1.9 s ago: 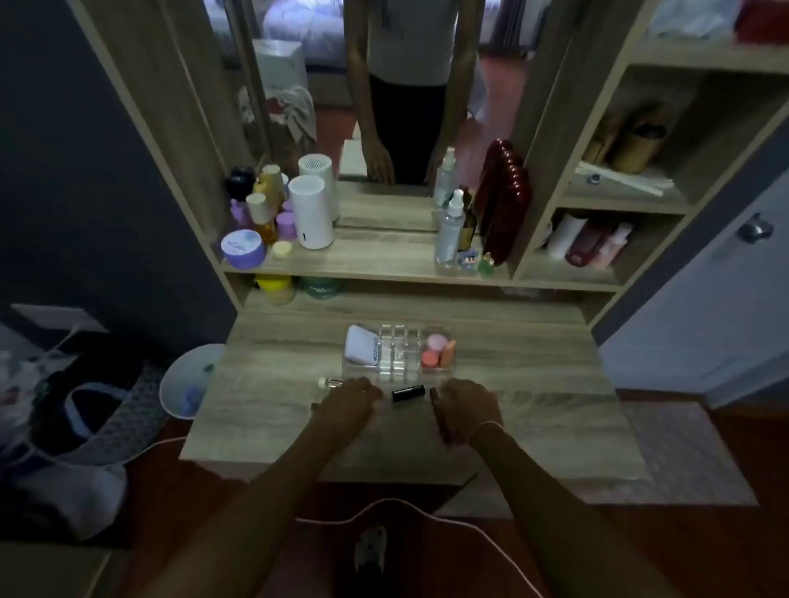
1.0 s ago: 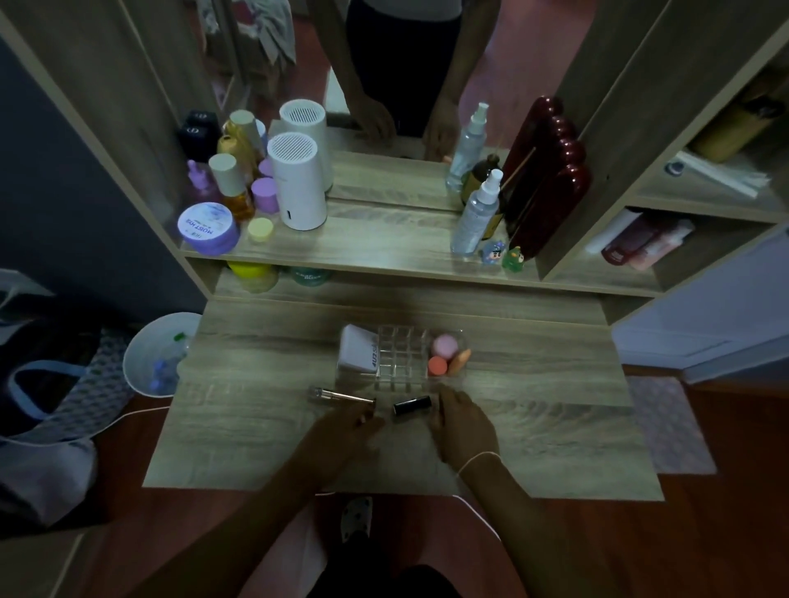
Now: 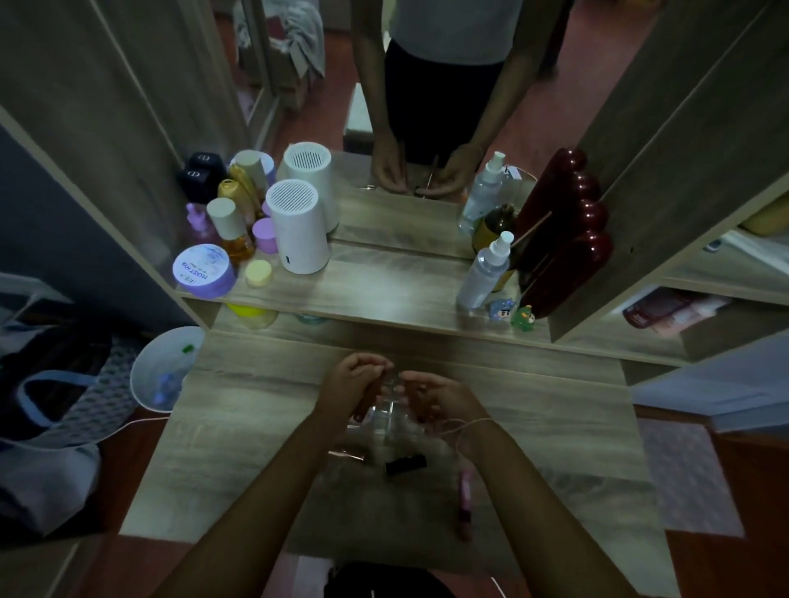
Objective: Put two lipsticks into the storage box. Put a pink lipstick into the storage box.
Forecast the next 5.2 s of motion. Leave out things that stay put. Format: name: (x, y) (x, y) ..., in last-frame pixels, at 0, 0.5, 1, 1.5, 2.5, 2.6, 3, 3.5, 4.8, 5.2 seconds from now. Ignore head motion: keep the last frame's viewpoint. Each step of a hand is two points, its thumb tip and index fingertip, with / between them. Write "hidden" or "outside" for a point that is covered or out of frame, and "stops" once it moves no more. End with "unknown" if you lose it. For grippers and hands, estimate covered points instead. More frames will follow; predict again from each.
dark red lipstick: (366, 401) (381, 368) (380, 370) (387, 375) (381, 382) (382, 382) stops
dark red lipstick: (417, 401) (418, 382) (417, 358) (417, 376) (406, 382) stops
pink lipstick: (465, 503) (465, 503) (465, 503) (465, 503) (465, 503) (465, 503) (465, 503) (465, 503) (450, 464) (442, 424)
clear and gold lip gloss tube: (346, 456) (346, 456) (346, 456) (346, 456) (346, 456) (346, 456) (346, 456) (346, 456) hidden (384, 453)
left hand: (378, 370)/(386, 365) (386, 383)/(388, 371) (384, 375)/(385, 361) (387, 379)/(387, 367) (392, 389)/(387, 378) (392, 391)/(387, 379) (386, 394)/(382, 372) (337, 446)/(339, 432) (357, 454)/(369, 431) (389, 423)/(378, 398)
right hand: (415, 404)/(400, 381) (406, 384)/(407, 370) (407, 366)/(405, 364) (403, 380)/(405, 371) (402, 394)/(401, 373) (402, 394)/(402, 373) (402, 397)/(399, 373) (436, 434)/(443, 402) (433, 494)/(440, 454) (438, 427)/(440, 407)

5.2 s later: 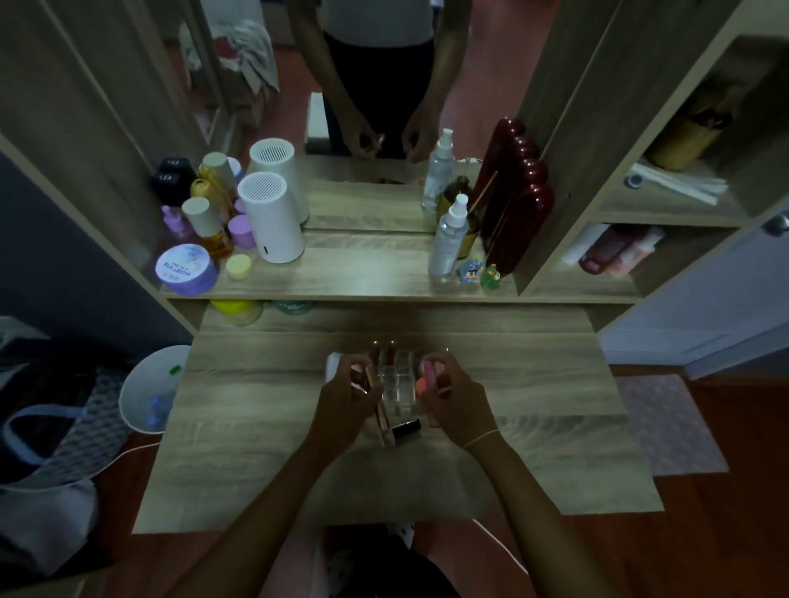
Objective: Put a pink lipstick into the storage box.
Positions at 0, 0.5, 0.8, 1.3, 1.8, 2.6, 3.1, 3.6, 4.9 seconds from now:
pink lipstick: (430, 385) (422, 361) (424, 360) (421, 364) (409, 361) (388, 432) (386, 428) (391, 413) (395, 450)
clear and gold lip gloss tube: (378, 413) (374, 390) (377, 391) (381, 390) (352, 384) (356, 384) (358, 378) (368, 374) (369, 369)
left hand: (380, 386)/(367, 365) (369, 366)/(366, 363) (375, 371)/(384, 369) (383, 393)/(385, 366) (379, 368)/(381, 361) (376, 370)/(375, 359) (376, 367)/(366, 364) (380, 373)/(375, 369) (378, 377)/(373, 366)
right hand: (425, 381)/(424, 363) (419, 356)/(418, 326) (421, 355)/(417, 331) (423, 350)/(416, 346) (418, 355)/(415, 348) (403, 417)/(395, 412) (399, 418)/(397, 414) (393, 413)/(396, 401) (406, 436)/(405, 427)

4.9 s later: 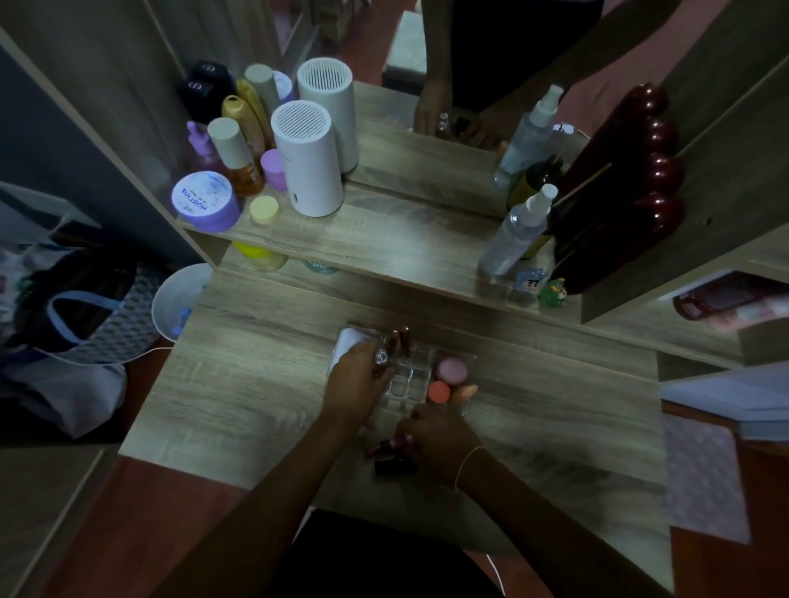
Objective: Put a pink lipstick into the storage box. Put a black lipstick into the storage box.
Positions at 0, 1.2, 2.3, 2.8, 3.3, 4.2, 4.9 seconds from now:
pink lipstick: (390, 446) (430, 336) (432, 352) (431, 351) (424, 352) stops
black lipstick: (394, 467) (394, 467) (394, 467) (394, 467) (369, 486) (392, 373) (400, 367)
left hand: (390, 369)/(387, 355) (391, 367)/(390, 353) (380, 460)/(385, 411) (367, 451)/(382, 403) (339, 440)/(352, 402) (341, 454)/(345, 406) (338, 454)/(336, 397)
right hand: (404, 440)/(405, 427) (424, 352)/(431, 336) (428, 366)/(433, 352) (429, 367)/(438, 347) (380, 488)/(383, 443) (410, 383)/(410, 364) (405, 375)/(408, 364)

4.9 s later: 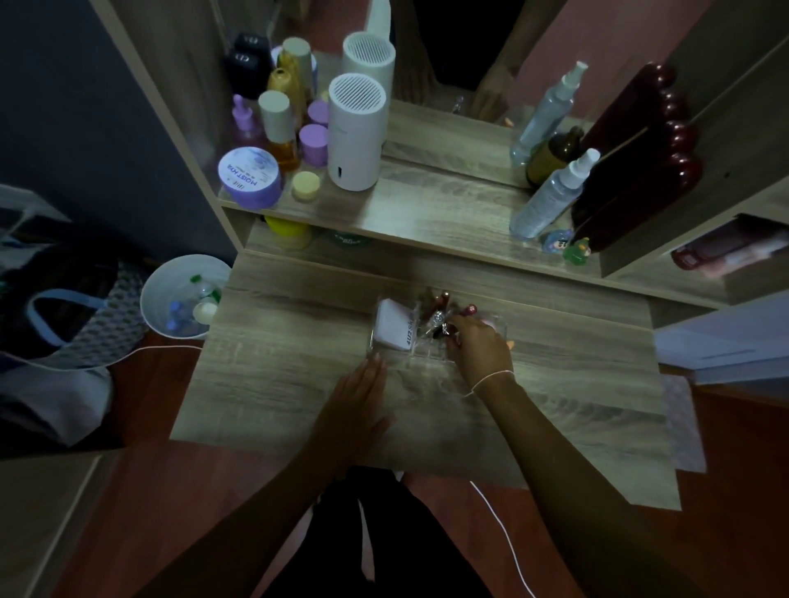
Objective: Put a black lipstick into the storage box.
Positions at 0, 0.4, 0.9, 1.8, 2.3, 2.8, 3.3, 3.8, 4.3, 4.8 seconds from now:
left hand: (394, 415)/(384, 363) (398, 400)/(404, 371) (434, 332)/(437, 296) (437, 333)/(427, 298) (416, 367)/(411, 325) (404, 376)/(398, 329) (392, 370)/(379, 325) (366, 357)/(369, 337) (370, 330)/(369, 325) (414, 338)/(414, 331)
right hand: (448, 337)/(448, 328) (467, 326)/(464, 317) (453, 303)/(447, 290) (457, 313)/(457, 299) (464, 342)/(464, 336) (454, 336)/(457, 334) (493, 339)/(494, 333) (485, 382)/(501, 359) (502, 358)/(498, 355) (546, 363)/(544, 360)

